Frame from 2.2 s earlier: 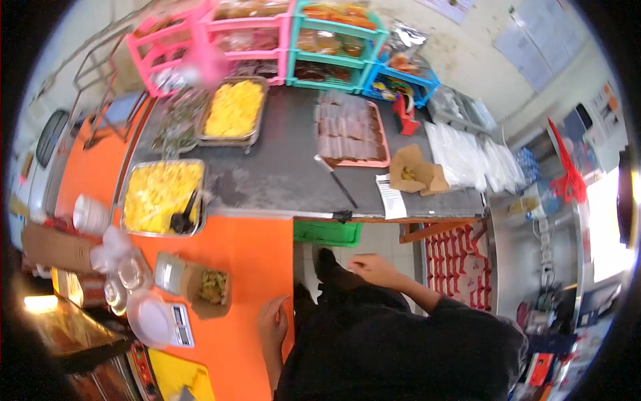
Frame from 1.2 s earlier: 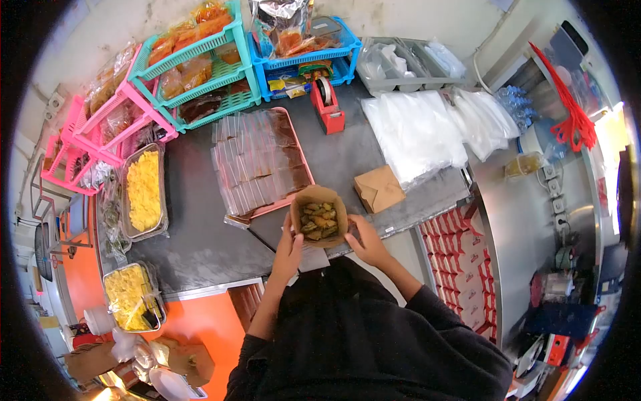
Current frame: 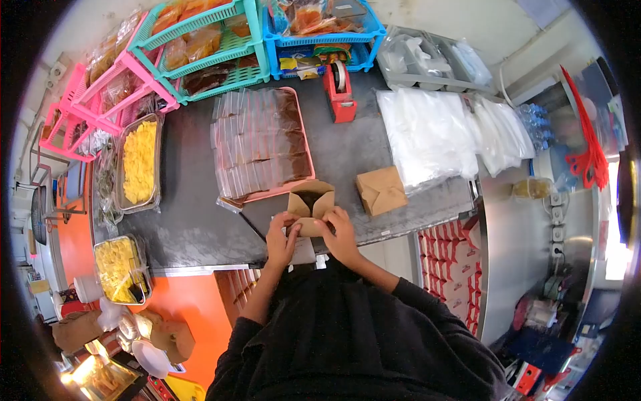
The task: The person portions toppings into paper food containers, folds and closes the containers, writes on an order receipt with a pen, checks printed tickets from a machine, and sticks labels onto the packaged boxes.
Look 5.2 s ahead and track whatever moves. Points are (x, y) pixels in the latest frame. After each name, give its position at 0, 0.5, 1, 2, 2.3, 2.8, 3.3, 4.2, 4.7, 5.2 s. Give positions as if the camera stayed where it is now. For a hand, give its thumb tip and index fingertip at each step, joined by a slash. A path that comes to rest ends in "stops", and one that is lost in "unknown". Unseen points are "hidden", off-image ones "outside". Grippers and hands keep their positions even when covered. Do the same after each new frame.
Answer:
brown paper takeout box: (311, 208) (312, 209) (315, 229) (317, 231) (318, 231) (316, 234) (320, 238) (325, 239) stops
left hand: (299, 226)/(290, 213) (314, 225)/(296, 201) (303, 228)/(287, 204) (307, 237)/(292, 209) (305, 237)/(291, 210) (305, 227)/(305, 216) (310, 227)/(310, 222) (314, 233)/(317, 223) (313, 228)/(313, 222) (315, 228)/(314, 223)
right hand: (314, 226)/(325, 225) (321, 198)/(332, 178) (337, 239)/(325, 228) (320, 234)/(325, 229) (319, 235)/(325, 229) (317, 234)/(322, 227) (317, 239)/(323, 230) (316, 228)/(322, 223) (324, 241)/(328, 233) (326, 243)/(329, 232)

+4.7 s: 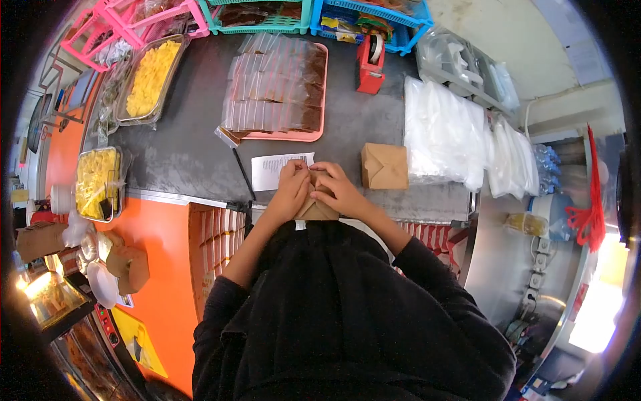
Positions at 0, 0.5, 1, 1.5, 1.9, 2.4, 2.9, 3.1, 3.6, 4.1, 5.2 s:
left hand: (307, 180)/(309, 174) (308, 181)/(310, 176) (310, 183)/(311, 173) (318, 187)/(312, 174) (316, 186)/(312, 171) (318, 188)/(315, 173) (317, 195)/(315, 178) (312, 188)/(309, 177) (316, 183)/(311, 173) (319, 194)/(318, 185) (312, 185)/(313, 178)
right hand: (314, 197)/(321, 190) (315, 200)/(322, 189) (316, 202)/(321, 191) (316, 202)/(313, 190) (317, 204)/(316, 190) (317, 205)/(312, 185) (318, 205)/(315, 190) (315, 208)/(320, 192) (317, 209)/(313, 189) (314, 203)/(310, 177) (317, 189)/(324, 185)

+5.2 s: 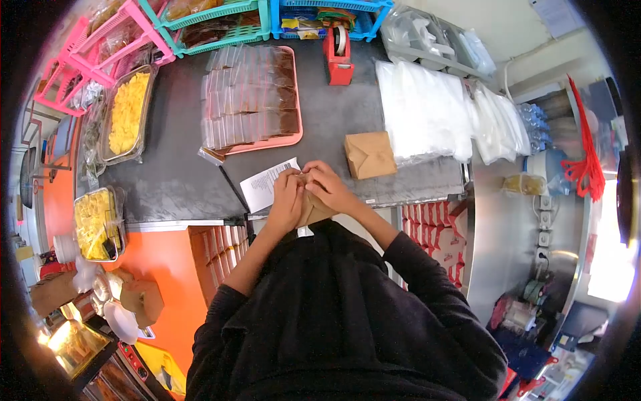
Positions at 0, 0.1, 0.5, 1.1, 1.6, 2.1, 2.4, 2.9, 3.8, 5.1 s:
left hand: (300, 187)/(300, 180) (300, 188)/(300, 181) (298, 187)/(299, 183) (299, 187)/(301, 182) (300, 187)/(302, 182) (300, 187)/(302, 181) (301, 188)/(302, 183) (301, 185)/(302, 184) (302, 192)/(298, 173) (308, 229)/(284, 176)
right hand: (305, 190)/(312, 185) (307, 196)/(312, 187) (310, 203)/(315, 193) (312, 201)/(313, 189) (318, 213)/(310, 189) (317, 209)/(312, 194) (315, 208)/(313, 197) (315, 205)/(314, 196) (313, 198)/(306, 181) (335, 204)/(338, 186)

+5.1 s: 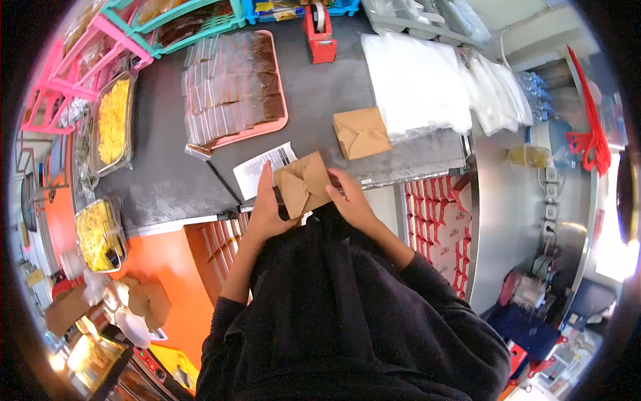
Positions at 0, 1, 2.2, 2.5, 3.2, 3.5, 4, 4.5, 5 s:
brown paper takeout box: (303, 184) (313, 162) hidden hidden hidden hidden hidden hidden hidden
left hand: (301, 217)/(270, 165) (291, 199)/(263, 161) (428, 393)/(427, 394) (446, 392)/(447, 392) (454, 387)/(456, 384) (448, 394)/(449, 390) (439, 398)/(439, 396) outside/(430, 399) outside
right hand: (326, 188)/(328, 169) (326, 200)/(327, 175) (410, 391)/(409, 390) (429, 394)/(427, 392) (454, 388)/(457, 387) (447, 397)/(452, 395) (437, 400)/(444, 398) outside outside

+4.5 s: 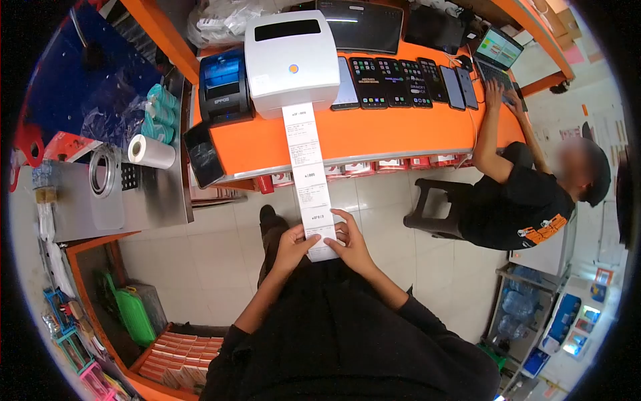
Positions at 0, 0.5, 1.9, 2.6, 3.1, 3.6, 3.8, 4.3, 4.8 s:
long strip of printed labels: (309, 180) (311, 189) (320, 266) (325, 289) (327, 307) (328, 306) (333, 310) (335, 328) (335, 330)
white sticker label: hidden hidden hidden (334, 331) (337, 347) (338, 352) (357, 347) hidden hidden
white sticker label: hidden hidden hidden (336, 345) (337, 348) (338, 351) (342, 351) (348, 357) (348, 360)
left hand: (318, 237)/(319, 228) (323, 264)/(324, 253) (325, 338)/(328, 329) (331, 353)/(335, 345) (334, 356)/(337, 344) (333, 355)/(336, 344) (337, 359)/(341, 350) (344, 369)/(344, 362) (344, 367)/(344, 363)
right hand: (325, 241)/(333, 210) (331, 263)/(336, 229) (331, 331)/(339, 311) (336, 349)/(345, 329) (338, 354)/(337, 349) (339, 353)/(339, 352) (362, 348)/(361, 348) (365, 370)/(361, 368) (352, 371)/(352, 370)

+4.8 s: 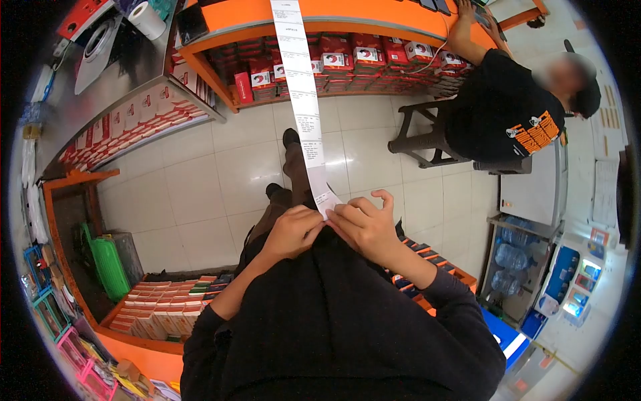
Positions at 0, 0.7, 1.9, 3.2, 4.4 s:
long strip of printed labels: (302, 105) (202, 40) hidden hidden hidden
white sticker label: hidden hidden (43, 263) (47, 273) (54, 281)
white sticker label: (327, 205) (233, 164) (49, 287) (50, 288) (53, 292)
left hand: (322, 227)/(322, 219) (234, 180)/(242, 175) (45, 275)/(51, 283) (52, 282)/(49, 288) (52, 283)/(51, 283)
right hand: (334, 222)/(333, 213) (247, 172)/(239, 168) (42, 261)/(37, 262) (43, 273)/(45, 271) (51, 281)/(45, 274)

